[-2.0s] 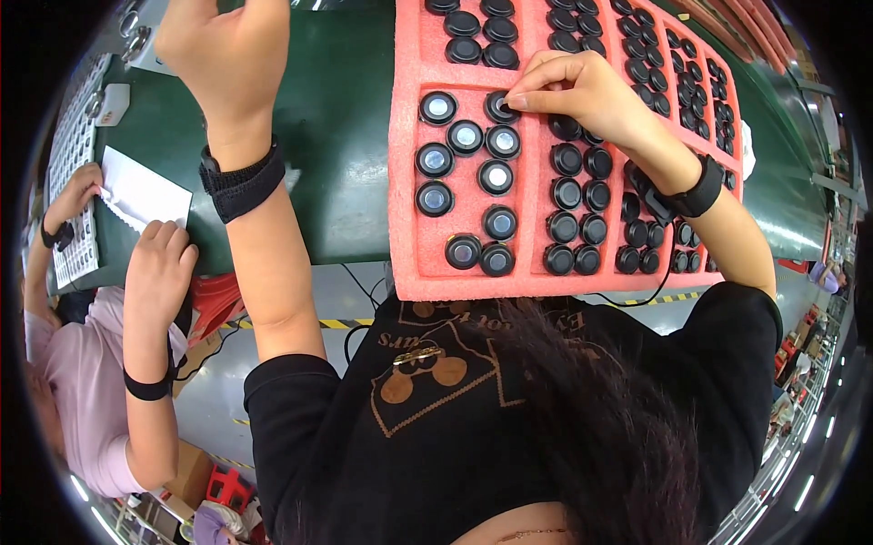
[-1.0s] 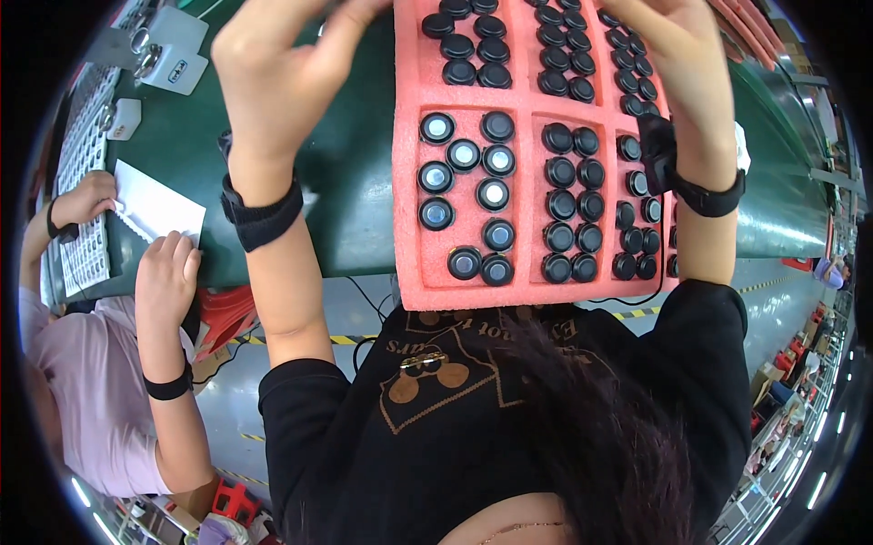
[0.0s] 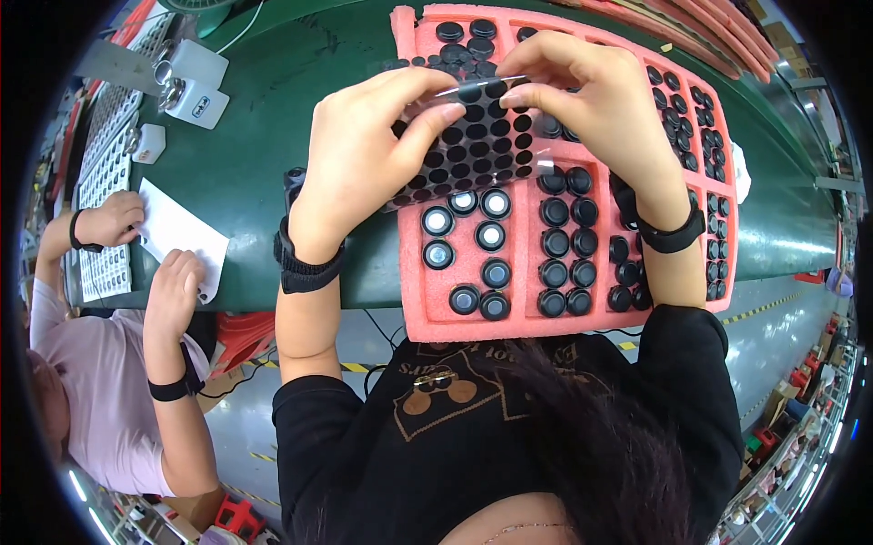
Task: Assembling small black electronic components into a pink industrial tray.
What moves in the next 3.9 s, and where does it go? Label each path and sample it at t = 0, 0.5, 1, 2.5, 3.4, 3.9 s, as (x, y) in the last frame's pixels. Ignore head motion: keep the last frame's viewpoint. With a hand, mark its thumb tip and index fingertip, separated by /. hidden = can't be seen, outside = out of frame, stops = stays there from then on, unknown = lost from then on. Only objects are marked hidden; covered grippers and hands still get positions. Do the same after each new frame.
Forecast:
clear sheet of black round stickers: (467, 139) (472, 139) (460, 147) (466, 170) (353, 127) (331, 125)
left hand: (453, 105)/(447, 94) (453, 101)/(449, 96) (440, 95)/(437, 94) (453, 106)/(450, 98) (247, 60)/(246, 67) (218, 69)/(216, 69)
right hand: (517, 94)/(505, 68) (523, 74)/(516, 66) (493, 83)/(482, 59) (486, 102)/outside (521, 178)/(518, 60) (512, 203)/(516, 107)

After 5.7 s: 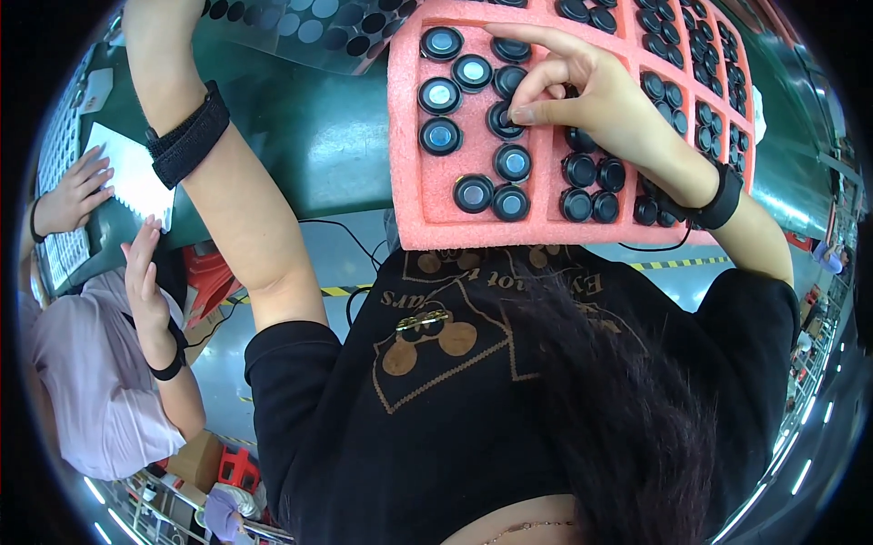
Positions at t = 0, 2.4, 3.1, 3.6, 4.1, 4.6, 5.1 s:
clear sheet of black round stickers: hidden hidden (544, 44) (572, 26) (569, 25) (569, 29) (549, 35)
right hand: (522, 117)/(488, 34) (528, 147)/(518, 106) (600, 9)/outside outside outside outside outside

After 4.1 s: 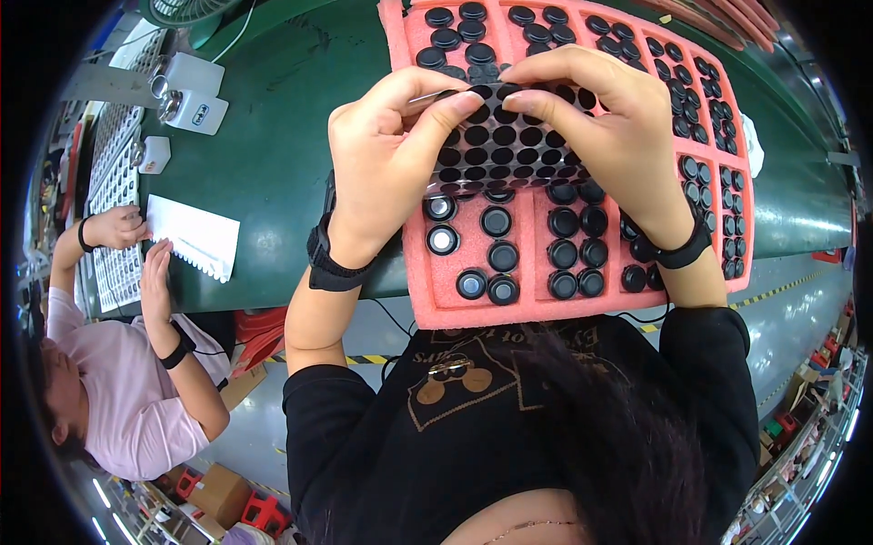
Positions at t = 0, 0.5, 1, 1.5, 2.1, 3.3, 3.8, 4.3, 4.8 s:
clear sheet of black round stickers: (502, 139) (502, 143) (488, 153) (459, 140) (480, 165) hidden hidden hidden hidden
left hand: (465, 101)/(465, 83) (456, 92)/(461, 86) (464, 102)/(470, 96) (438, 93)/(447, 93) (461, 93)/(473, 106) (154, 120)/(156, 96) (152, 111)/(171, 78) (153, 106)/(170, 77) (159, 99)/(176, 75)
right hand: (520, 98)/(513, 75) (520, 96)/(506, 76) (503, 99)/(486, 35) (456, 90)/outside (469, 85)/outside (465, 168)/(438, 78) (457, 169)/(416, 93) (453, 168)/(404, 97) (442, 157)/(384, 96)

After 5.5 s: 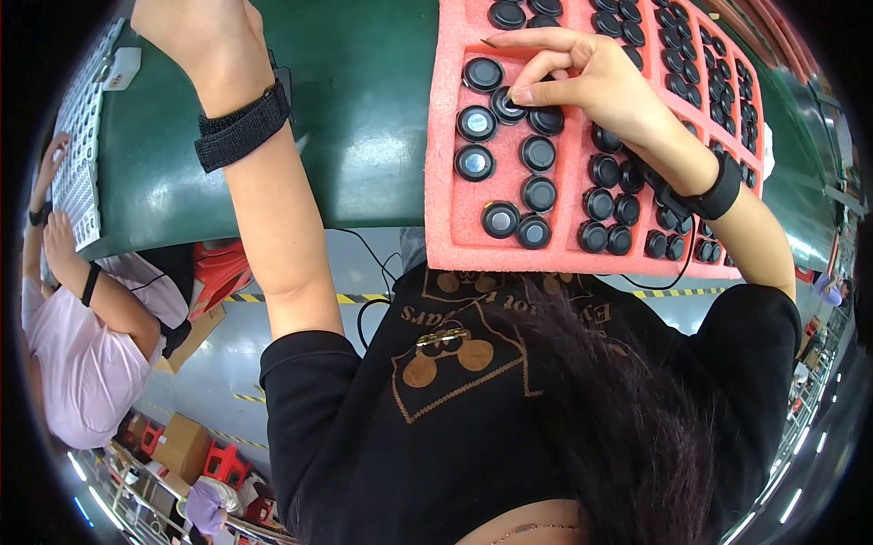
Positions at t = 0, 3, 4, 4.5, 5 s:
right hand: (523, 94)/(495, 47) (503, 104)/(489, 58) outside outside outside

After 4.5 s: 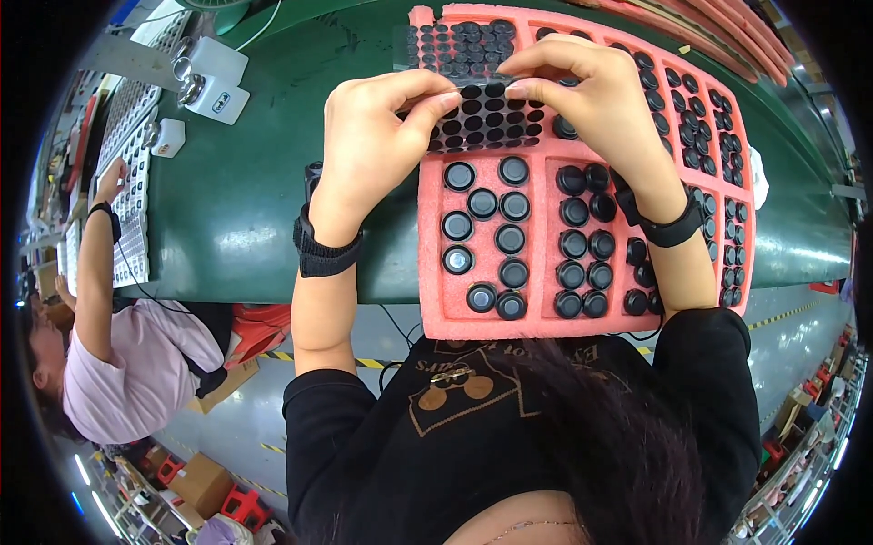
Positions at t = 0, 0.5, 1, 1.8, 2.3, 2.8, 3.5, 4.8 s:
clear sheet of black round stickers: (480, 106) (475, 106) (485, 115) (473, 126) (484, 134) (471, 144) (381, 138) (377, 154)
left hand: (448, 96)/(448, 92) (439, 89)/(437, 85) (453, 99)/(449, 97) (443, 89)/(440, 90) (466, 100)/(460, 95) (458, 87)/(454, 84) (329, 36)/(332, 49) (343, 33)/(341, 45)
right hand: (516, 88)/(510, 73) (513, 87)/(498, 69) (507, 97)/(475, 50) (502, 104)/(521, 9) (491, 102)/outside (505, 105)/(456, 21) (464, 250)/(425, 158) (459, 253)/(407, 184)

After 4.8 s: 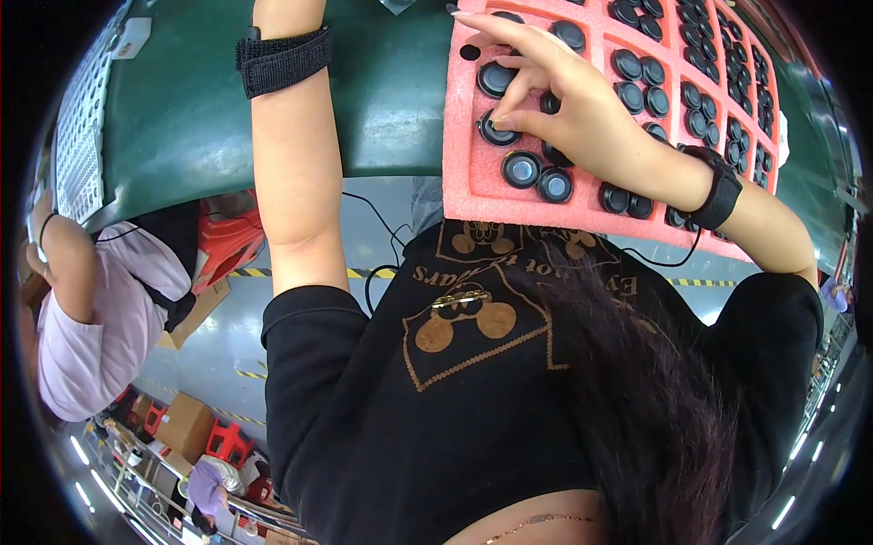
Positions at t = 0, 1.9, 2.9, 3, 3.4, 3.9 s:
clear sheet of black round stickers: (397, 4) hidden (591, 61) (595, 65) (606, 86) (620, 91)
right hand: (502, 116)/(458, 13) (555, 129)/(513, 60) (707, 57)/outside (699, 59)/outside (631, 54)/outside (701, 108)/(767, 29)

